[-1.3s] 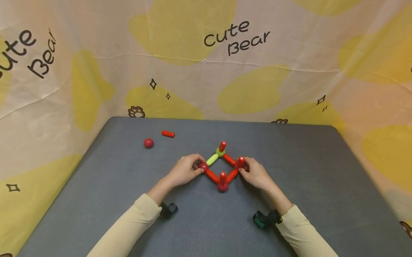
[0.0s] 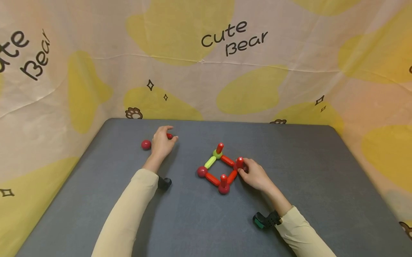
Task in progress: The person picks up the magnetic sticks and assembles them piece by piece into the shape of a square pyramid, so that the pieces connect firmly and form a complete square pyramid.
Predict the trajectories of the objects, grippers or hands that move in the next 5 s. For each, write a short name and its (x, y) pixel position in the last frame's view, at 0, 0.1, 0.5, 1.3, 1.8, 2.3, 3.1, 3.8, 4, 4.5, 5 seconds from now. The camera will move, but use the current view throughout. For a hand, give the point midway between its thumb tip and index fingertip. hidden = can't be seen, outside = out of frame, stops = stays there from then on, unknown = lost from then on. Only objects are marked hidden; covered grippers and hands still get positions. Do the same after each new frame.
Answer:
red magnetic stick: (169, 136) (169, 136) (168, 136) (176, 140) (180, 138) (194, 146) (203, 162) (203, 164) (203, 165) (207, 170) (206, 171)
left hand: (173, 132) (171, 132) (170, 134) (174, 139) (180, 138) (194, 147) (203, 163) (200, 169) (201, 172) (204, 178) (204, 179)
right hand: (237, 168) (236, 168) (236, 169) (236, 168) (236, 167) (236, 168) (236, 168) (236, 166) (237, 165) (236, 159) (233, 156)

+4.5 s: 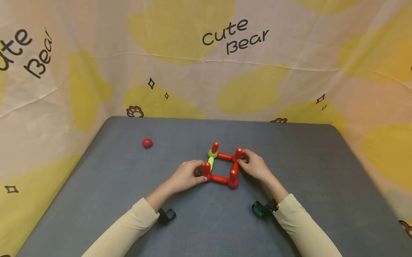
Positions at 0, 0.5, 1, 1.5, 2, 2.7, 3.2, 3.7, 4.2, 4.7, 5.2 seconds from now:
red magnetic stick: (207, 168) (207, 169) (207, 170) (208, 169) (212, 168) (215, 166) stops
left hand: (205, 176) (205, 177) (205, 174) (206, 171) (211, 170) (214, 167) (215, 166) (209, 159) (208, 145) (212, 148) (215, 154)
right hand: (237, 157) (234, 155) (238, 155) (232, 170) (230, 168) (227, 166) (226, 166) (233, 161) (234, 149) (233, 151) (229, 156)

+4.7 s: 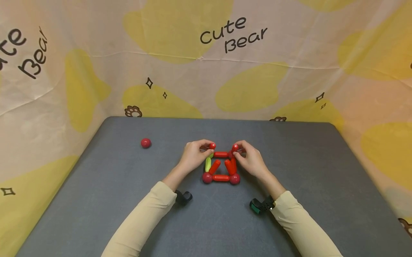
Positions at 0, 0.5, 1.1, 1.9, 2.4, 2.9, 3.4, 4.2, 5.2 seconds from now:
left hand: (211, 148) (214, 154) (214, 157) (215, 158) (214, 158) (214, 158) (212, 157) (161, 134) (143, 140)
right hand: (232, 150) (229, 155) (226, 158) (227, 158) (232, 156) (233, 159) stops

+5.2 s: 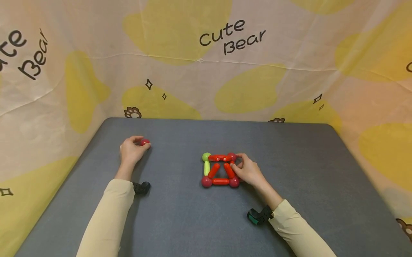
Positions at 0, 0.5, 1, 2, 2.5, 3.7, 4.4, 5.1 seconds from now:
red magnetic ball: (145, 143) (146, 144) (163, 146) (211, 155) (221, 158) (221, 159) (221, 160) (221, 156)
left hand: (142, 141) (144, 142) (162, 145) (211, 156) (222, 159) (219, 159) (202, 167) (204, 165)

